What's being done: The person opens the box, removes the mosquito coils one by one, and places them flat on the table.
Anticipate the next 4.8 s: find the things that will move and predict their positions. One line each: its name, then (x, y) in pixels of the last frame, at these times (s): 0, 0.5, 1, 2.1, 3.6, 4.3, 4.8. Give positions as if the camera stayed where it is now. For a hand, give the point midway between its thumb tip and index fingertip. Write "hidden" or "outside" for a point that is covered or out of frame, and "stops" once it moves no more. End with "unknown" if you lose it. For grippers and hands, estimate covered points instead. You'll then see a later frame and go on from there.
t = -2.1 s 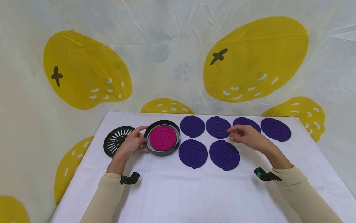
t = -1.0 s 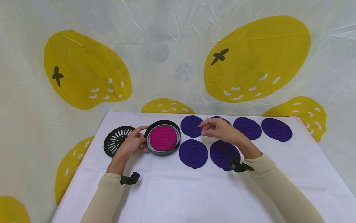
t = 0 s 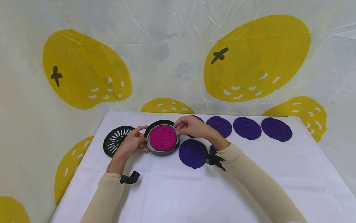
pink spiral mosquito coil: (163, 138) (163, 138) (162, 137) (162, 138) (168, 132) (172, 130) (181, 131)
right hand: (179, 130) (171, 130) (166, 129) (168, 130) (177, 129) (180, 126) (189, 126)

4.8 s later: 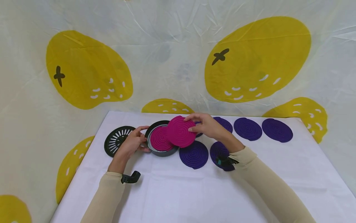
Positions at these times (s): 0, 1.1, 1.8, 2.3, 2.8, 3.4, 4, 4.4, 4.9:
pink spiral mosquito coil: (181, 131) (207, 133) (224, 138) (236, 142) (245, 146) (253, 149) (258, 154) stops
right hand: (190, 126) (217, 129) (235, 134) (247, 138) (256, 141) (264, 144) (270, 148) stops

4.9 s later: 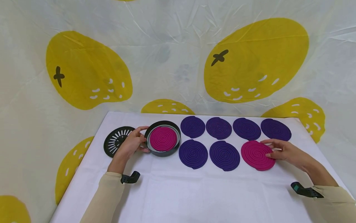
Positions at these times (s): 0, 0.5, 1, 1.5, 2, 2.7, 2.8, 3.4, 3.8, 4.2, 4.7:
right hand: (269, 149) (270, 151) (271, 151) (271, 145) (260, 137) (240, 133) (237, 132) (221, 130) (213, 130) (202, 130) (191, 131)

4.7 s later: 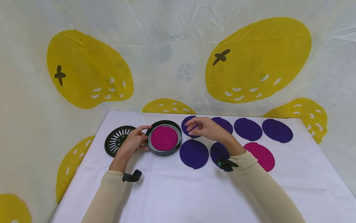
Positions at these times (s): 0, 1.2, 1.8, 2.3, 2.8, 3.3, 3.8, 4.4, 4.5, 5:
right hand: (192, 131) (170, 133) (168, 134) (169, 133) (170, 130) stops

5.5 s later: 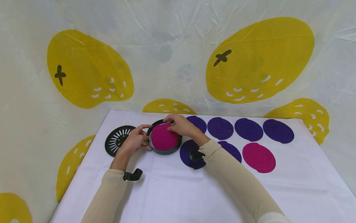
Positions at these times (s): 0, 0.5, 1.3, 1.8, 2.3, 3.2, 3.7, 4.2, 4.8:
pink spiral mosquito coil: (165, 137) (166, 136) (170, 131) (176, 129) (187, 129) (209, 130) (223, 134) (239, 137) (258, 140)
right hand: (168, 126) (171, 130) (178, 126) (186, 124) (196, 123) (221, 124) (235, 127) (253, 131) (273, 135)

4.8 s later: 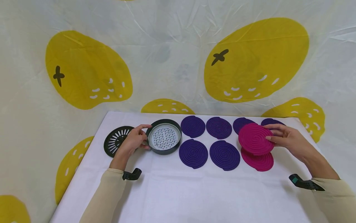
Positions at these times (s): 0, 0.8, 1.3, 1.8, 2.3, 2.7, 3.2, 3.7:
pink spiral mosquito coil: (256, 139) (273, 137) (281, 140) (288, 146) (290, 153) (291, 156) (291, 158) hidden
right hand: (271, 134) (289, 133) (295, 136) (301, 140) (302, 145) (303, 150) (304, 151) unknown

